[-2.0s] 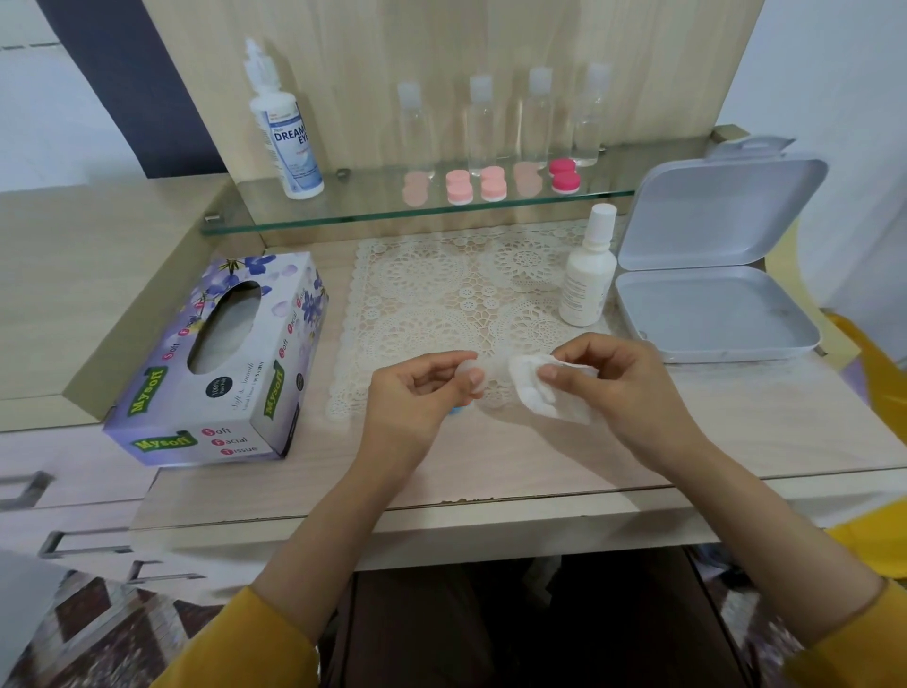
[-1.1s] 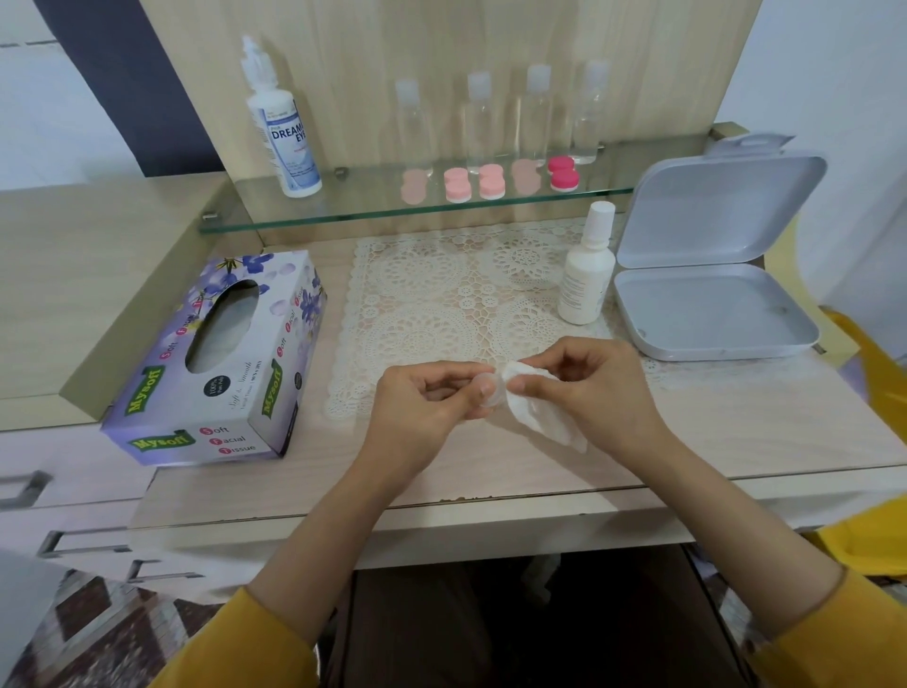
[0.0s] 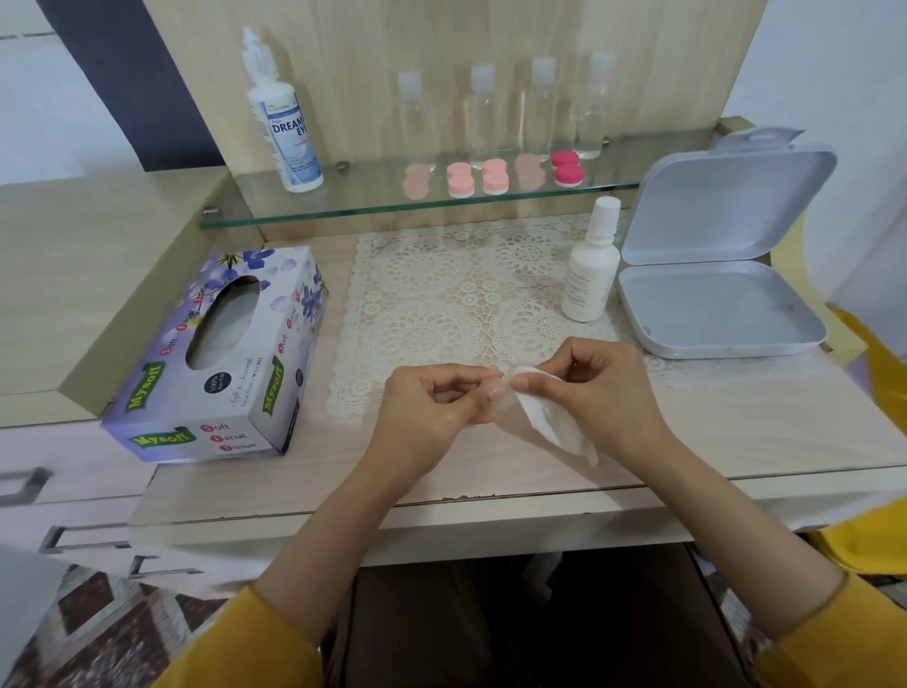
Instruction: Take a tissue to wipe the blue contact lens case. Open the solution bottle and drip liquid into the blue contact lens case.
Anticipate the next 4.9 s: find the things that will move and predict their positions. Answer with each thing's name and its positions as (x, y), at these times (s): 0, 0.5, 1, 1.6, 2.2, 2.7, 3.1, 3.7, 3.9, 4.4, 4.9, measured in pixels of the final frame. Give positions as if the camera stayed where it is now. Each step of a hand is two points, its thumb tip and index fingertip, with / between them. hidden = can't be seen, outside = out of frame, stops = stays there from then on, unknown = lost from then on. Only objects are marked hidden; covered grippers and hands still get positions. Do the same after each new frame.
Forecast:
white tissue: (550, 414) (544, 413) (560, 418) (580, 381) (423, 444) (230, 661) (272, 655) (285, 656) (285, 656) (285, 656) hidden
left hand: (500, 386)/(502, 373) (497, 390)/(502, 378) (481, 374)/(487, 380) (497, 400)/(506, 369) (329, 487)/(328, 453) outside outside outside outside outside/(164, 669) (371, 452)/(373, 420)
right hand: (506, 378)/(536, 386) (505, 383)/(537, 390) (521, 391)/(515, 357) (546, 344)/(550, 342) (342, 449)/(350, 447) outside (211, 662)/(200, 666) (200, 682)/(199, 657) (186, 684)/(187, 664) (161, 686)/(147, 655) (430, 439)/(418, 412)

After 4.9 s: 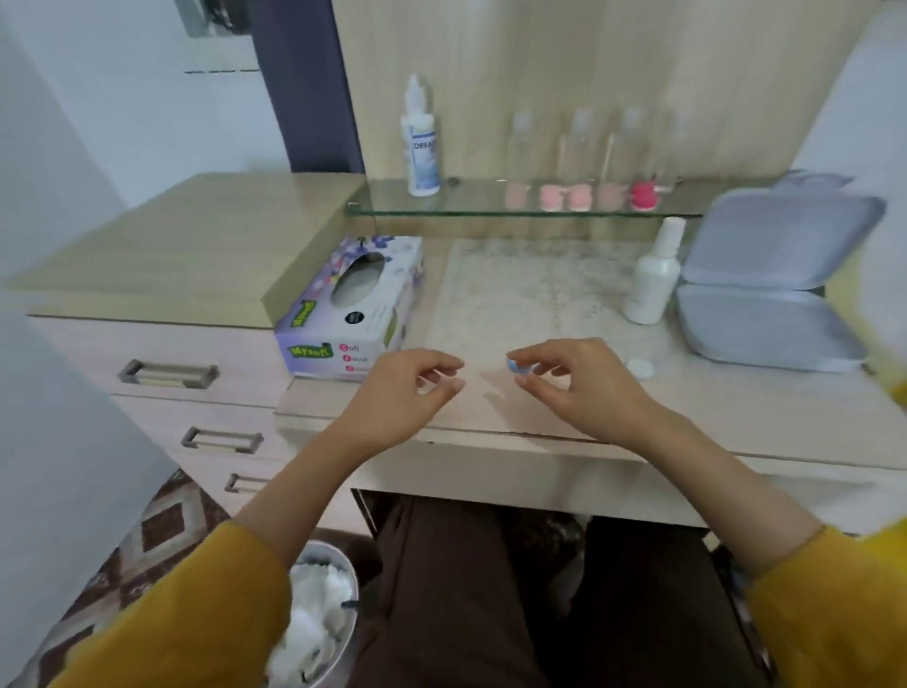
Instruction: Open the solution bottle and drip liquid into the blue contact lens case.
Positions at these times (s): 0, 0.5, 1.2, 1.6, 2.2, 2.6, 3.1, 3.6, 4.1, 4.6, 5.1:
small white solution bottle: (652, 288) (652, 288) (654, 287) (625, 317) (622, 323) (621, 322) (625, 324) (637, 318) (620, 342) (613, 333) (613, 332)
white bottle cap: (669, 236) (669, 236) (670, 236) (642, 263) (640, 268) (639, 267) (582, 246) (492, 327) stops
left hand: (465, 380)/(467, 360) (555, 381)/(533, 332) (553, 381)/(535, 330) (554, 382)/(536, 332) (637, 262)/(664, 249) (633, 266)/(665, 255) (610, 252)/(584, 252) (513, 322)/(502, 292) (558, 374)/(559, 351) stops
right hand: (513, 375)/(504, 358) (667, 329)/(666, 315) (636, 280)/(664, 274) (608, 317)/(627, 301) (603, 331)/(623, 298) (605, 331)/(620, 295) (603, 335)/(629, 305) (619, 334)/(632, 287) (629, 361)/(609, 315) (630, 359)/(597, 317) (627, 353)/(596, 316)

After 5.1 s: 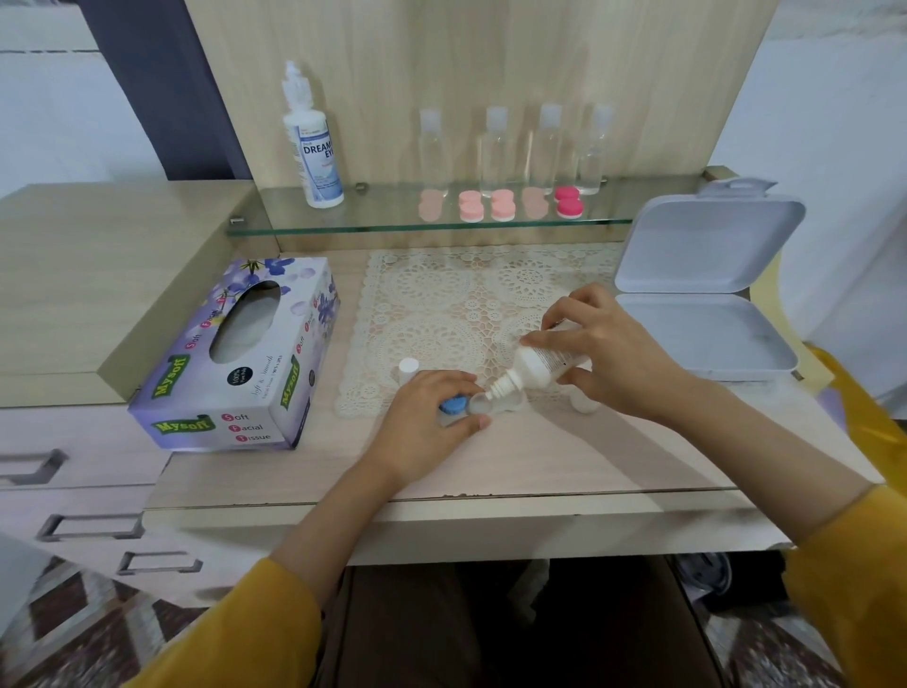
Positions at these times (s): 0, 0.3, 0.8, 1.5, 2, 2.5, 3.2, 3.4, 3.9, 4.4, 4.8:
small white solution bottle: (546, 362) (545, 362) (545, 363) (576, 363) (571, 362) (572, 361) (578, 356) (574, 333) (538, 345) stops
white bottle cap: (408, 369) (408, 369) (408, 369) (408, 369) (408, 369) (408, 369) (408, 369) (412, 362) (421, 346) (544, 264) (551, 283)
left hand: (487, 415)/(484, 389) (487, 415)/(484, 388) (488, 415)/(485, 388) (491, 415)/(490, 388) (488, 412)/(487, 382) (488, 410)/(485, 382) (488, 413)/(482, 375) (468, 378)/(461, 359) (432, 354)/(428, 320) (552, 274)/(550, 242) (547, 290)/(569, 257)
right hand: (563, 381)/(526, 344) (564, 383)/(527, 344) (561, 386)/(527, 347) (585, 384)/(560, 333) (584, 385)/(555, 341) (583, 387)/(557, 341) (577, 380)/(564, 327) (562, 362)/(567, 316) (527, 361)/(552, 306) (527, 358)/(552, 314) (526, 359)/(552, 315)

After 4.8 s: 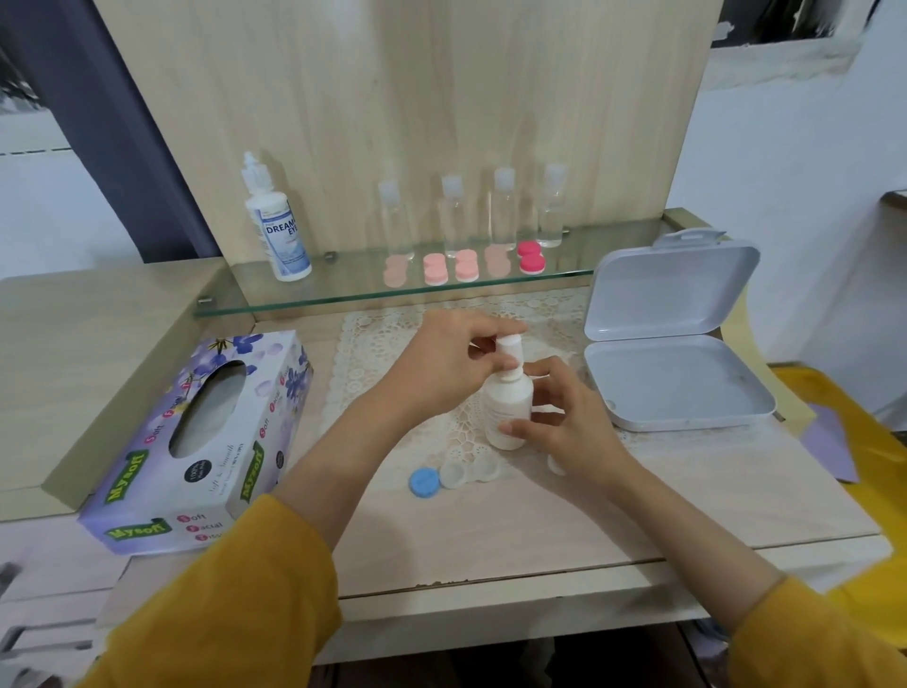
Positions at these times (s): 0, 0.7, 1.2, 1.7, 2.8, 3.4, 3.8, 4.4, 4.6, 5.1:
blue lens case cap: (424, 482) (424, 482) (424, 482) (424, 482) (424, 482) (424, 482) (423, 479) (430, 465) (450, 469) (456, 476)
small white solution bottle: (506, 409) (506, 408) (507, 408) (469, 359) (325, 241) stops
white bottle cap: (509, 352) (510, 350) (510, 355) (469, 304) (314, 184) stops
left hand: (509, 355)/(529, 320) (524, 354)/(519, 328) (511, 350)/(529, 331) (361, 356)/(379, 342) (266, 378)/(269, 345) (313, 381)/(325, 367) (430, 478)/(435, 436) (444, 470)/(438, 447) (467, 477)/(463, 447) (458, 485)/(475, 443)
right hand: (497, 424)/(517, 378) (497, 422)/(517, 378) (499, 423)/(518, 376) (456, 382)/(478, 330) (309, 249)/(336, 210) (368, 314)/(386, 272) (476, 468)/(475, 430) (480, 480)/(481, 456) stops

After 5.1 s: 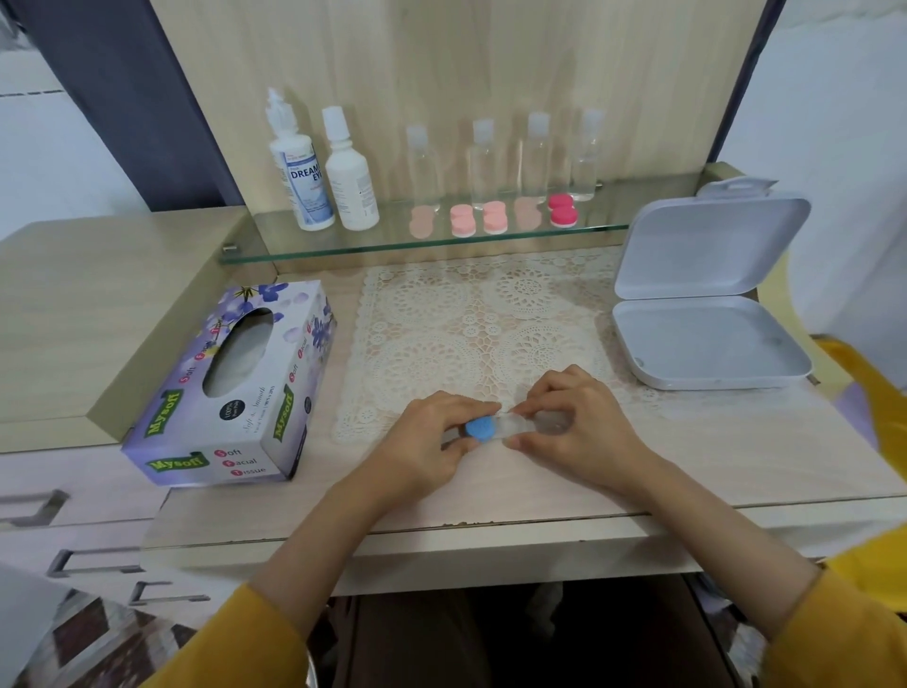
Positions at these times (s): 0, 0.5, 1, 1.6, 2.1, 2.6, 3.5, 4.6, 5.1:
white lens case cap: (553, 421) (553, 421) (553, 421) (553, 421) (553, 421) (587, 412) (514, 422) stops
left hand: (482, 436)/(500, 396) (507, 446)/(487, 400) (508, 441)/(481, 417) (508, 439)/(481, 420) (504, 441)/(480, 415) (495, 439)/(489, 406) (504, 441)/(493, 418) stops
right hand: (501, 435)/(507, 415) (504, 435)/(507, 413) (505, 435)/(508, 413) (506, 436)/(509, 415) (518, 443)/(517, 387) (575, 422)/(562, 405) (500, 431)/(512, 415) (506, 447)/(514, 421) (514, 441)/(500, 411)

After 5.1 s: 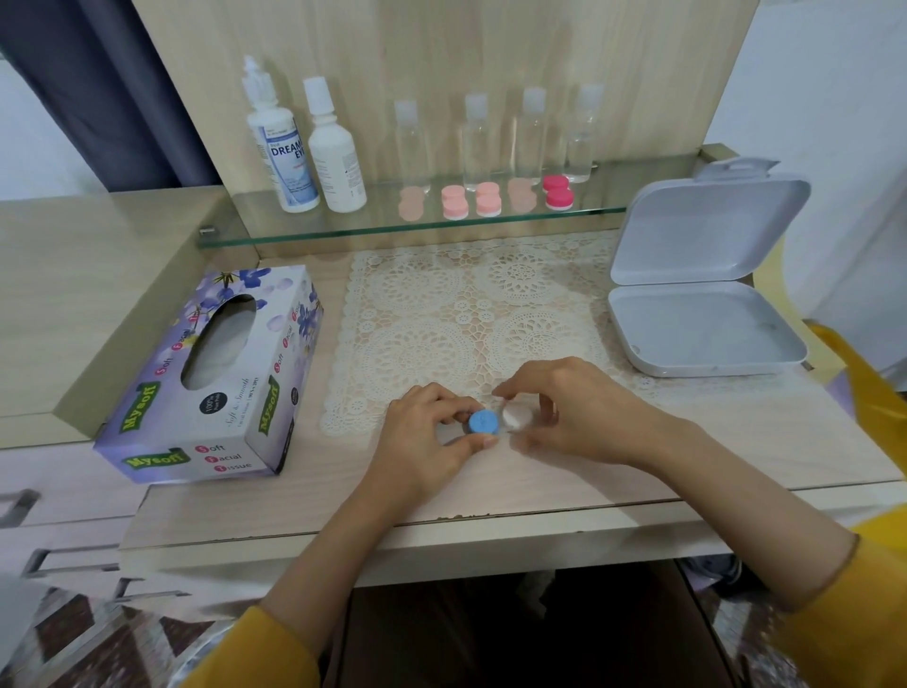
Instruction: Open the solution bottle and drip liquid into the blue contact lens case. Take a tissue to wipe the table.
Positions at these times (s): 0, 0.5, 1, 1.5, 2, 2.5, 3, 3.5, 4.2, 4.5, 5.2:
clear contact lens case base: (500, 423) (503, 426) (505, 427) (506, 430) (501, 425) (530, 362) (612, 167) (595, 197) stops
blue lens case cap: (483, 421) (486, 423) (486, 426) (487, 427) (484, 418) (516, 348) (604, 154) (588, 188) stops
white lens case cap: (517, 416) (520, 422) (523, 422) (524, 426) (521, 426) (551, 366) (624, 165) (614, 176) (603, 189) stops
left hand: (502, 431)/(490, 408) (505, 431)/(494, 408) (504, 434)/(494, 409) (503, 436)/(493, 408) (495, 429)/(492, 397) (505, 365)/(506, 328) (504, 328)/(492, 297) (505, 327)/(496, 294) (491, 320)/(488, 290) (452, 335)/(455, 306) (230, 331)/(240, 321)
right hand: (509, 431)/(494, 400) (530, 423)/(495, 411) (512, 443)/(501, 406) (519, 430)/(519, 423) (526, 427)/(506, 420) (547, 378)/(529, 356) (617, 160)/(616, 155) (598, 184)/(602, 184) (572, 181)/(582, 169) (491, 284)/(492, 268) (372, 394)/(368, 373)

